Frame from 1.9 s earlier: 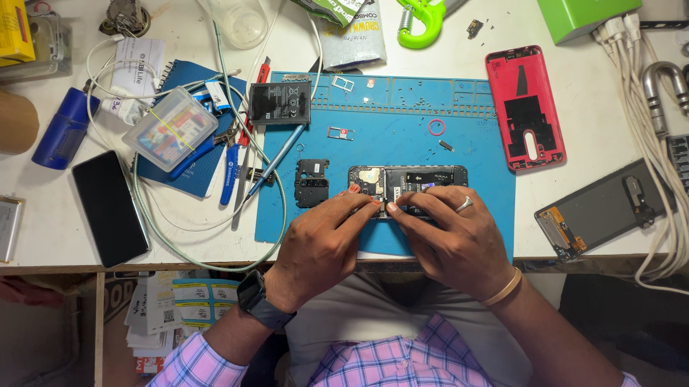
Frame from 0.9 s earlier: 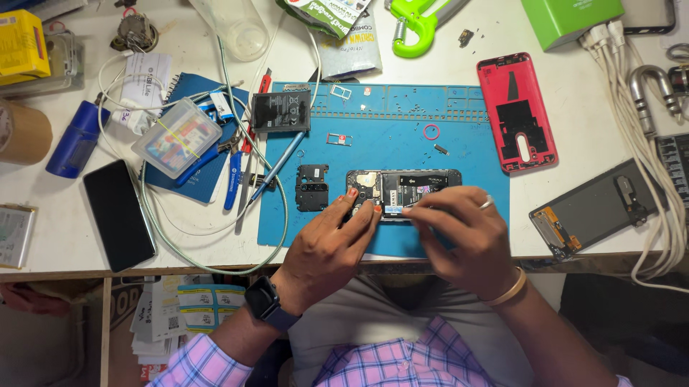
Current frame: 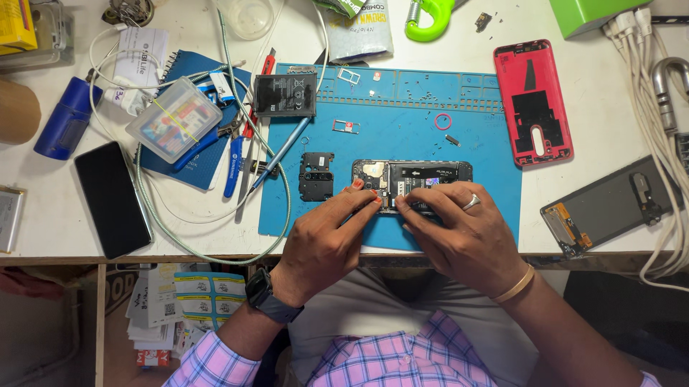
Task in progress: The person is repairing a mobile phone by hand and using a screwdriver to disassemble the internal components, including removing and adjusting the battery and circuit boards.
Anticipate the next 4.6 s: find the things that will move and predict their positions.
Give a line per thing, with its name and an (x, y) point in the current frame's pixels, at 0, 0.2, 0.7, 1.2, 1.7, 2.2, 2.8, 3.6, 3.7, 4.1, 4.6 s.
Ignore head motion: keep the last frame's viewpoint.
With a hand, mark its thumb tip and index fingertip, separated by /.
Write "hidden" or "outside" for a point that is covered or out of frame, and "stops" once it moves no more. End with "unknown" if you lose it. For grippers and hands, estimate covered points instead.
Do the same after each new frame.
left hand: (358, 225)/(377, 198) (353, 225)/(379, 197) (360, 221)/(380, 198) (369, 222)/(378, 199) (367, 221)/(383, 200) (373, 222)/(381, 198) (359, 217)/(375, 195) (371, 223)/(383, 194) (370, 225)/(382, 193) (368, 222)/(380, 194) (368, 218)/(379, 192)

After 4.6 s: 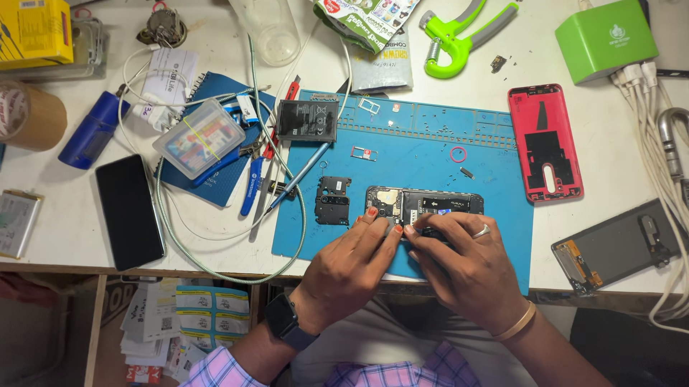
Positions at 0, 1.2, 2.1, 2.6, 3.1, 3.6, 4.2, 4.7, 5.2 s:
opened phone with exposed battery and circuit board: (424, 215) (416, 221) (433, 262) (434, 268) (462, 255) (454, 254) (450, 264) stops
left hand: (382, 248)/(394, 224) (367, 253)/(365, 218) (421, 256)/(425, 248) (424, 259)/(429, 256) (404, 257)/(410, 228) (426, 282)/(426, 243) (431, 256)/(435, 231) (427, 249)/(436, 231) (428, 247)/(435, 232)
right hand: (415, 255)/(410, 233) (419, 259)/(431, 183) (446, 256)/(434, 236) (446, 261)/(436, 240) (473, 241)/(449, 223) (446, 255)/(438, 238) (432, 263)/(436, 242) (428, 265)/(433, 243) (425, 270)/(433, 241)

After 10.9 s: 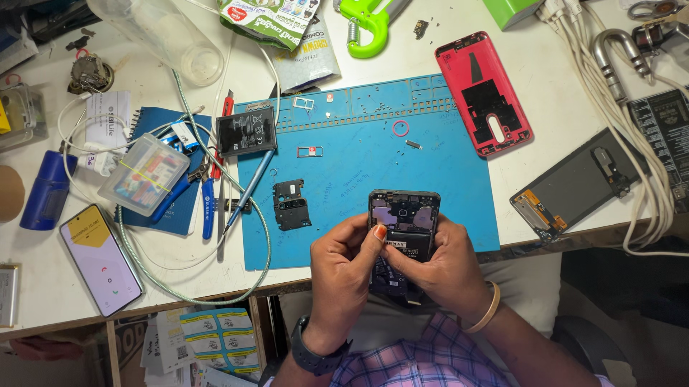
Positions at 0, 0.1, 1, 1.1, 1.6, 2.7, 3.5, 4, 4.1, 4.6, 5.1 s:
opened phone with exposed battery and circuit board: (402, 245) (401, 245) (405, 245) (406, 244) (405, 243) (402, 242) (377, 202) (372, 211) (365, 214) stops
black smartphone with working screen: (101, 260) (101, 260) (101, 260) (101, 260) (101, 260) (101, 260) (101, 260) (101, 260) (101, 260) (101, 260) (88, 264)
left hand: (379, 229)/(388, 214) (378, 230)/(386, 214) (381, 231)/(389, 214) (382, 230)/(391, 213) (382, 229)/(389, 213) (379, 223)/(387, 211) (165, 299)/(134, 294) (141, 307)/(92, 315) (142, 308)/(94, 316) (147, 300)/(90, 300) (125, 281)/(32, 290)
right hand: (386, 250)/(387, 225) (386, 252)/(387, 225) (388, 248)/(388, 226) (389, 249)/(389, 223) (390, 247)/(389, 224) (387, 243)/(389, 223) (371, 205)/(360, 156) (374, 177)/(366, 164) (379, 160)/(366, 153) (394, 150)/(369, 145) (388, 174)/(367, 147)

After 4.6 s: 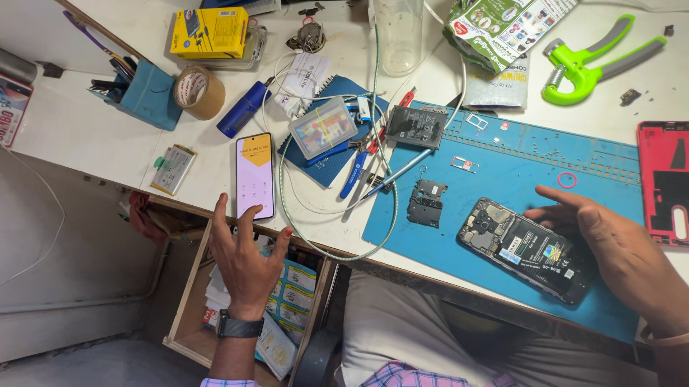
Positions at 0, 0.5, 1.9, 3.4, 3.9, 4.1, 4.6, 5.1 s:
opened phone with exposed battery and circuit board: (524, 250) (524, 250) (533, 267) (562, 285) (561, 284) (561, 285) (557, 281) (559, 278)
black smartphone with working screen: (254, 177) (253, 182) (364, 193) (377, 195) stops
left hand: (294, 229)/(258, 208) (284, 207)/(234, 180) (406, 238)/(388, 203) (504, 286)/(527, 258) (516, 293)/(539, 259) (521, 289)/(537, 258) (526, 283)/(531, 252) (521, 283)/(530, 251)
right hand: (586, 209)/(542, 195) (580, 226)/(547, 195) (571, 300)/(619, 240) (549, 303)/(567, 269) (539, 304)/(559, 266) (538, 306)/(560, 267) (531, 305)/(548, 264) (533, 303)/(549, 264)

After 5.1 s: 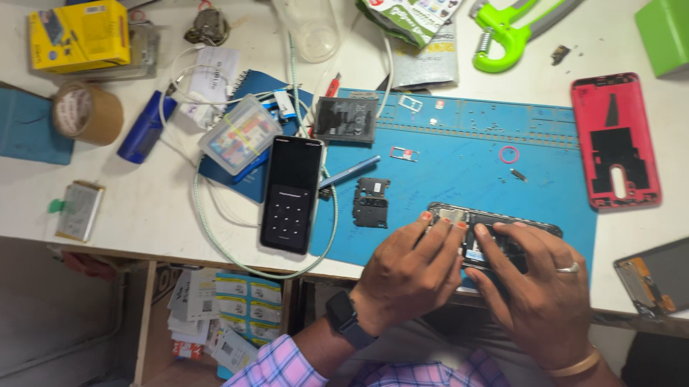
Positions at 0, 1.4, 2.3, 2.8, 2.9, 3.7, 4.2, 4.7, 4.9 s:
left hand: (456, 256)/(459, 223) (457, 259)/(466, 226) (457, 255)/(463, 225) (445, 264)/(463, 225) (440, 260)/(459, 225) (433, 274)/(456, 249) (441, 257)/(455, 244) (438, 271)/(452, 248) (437, 271)/(454, 248)
right hand: (471, 270)/(480, 229) (481, 273)/(489, 230) (477, 274)/(487, 231) (483, 274)/(491, 232) (488, 278)/(496, 237) (481, 292)/(483, 256) (476, 293)/(481, 256) stops

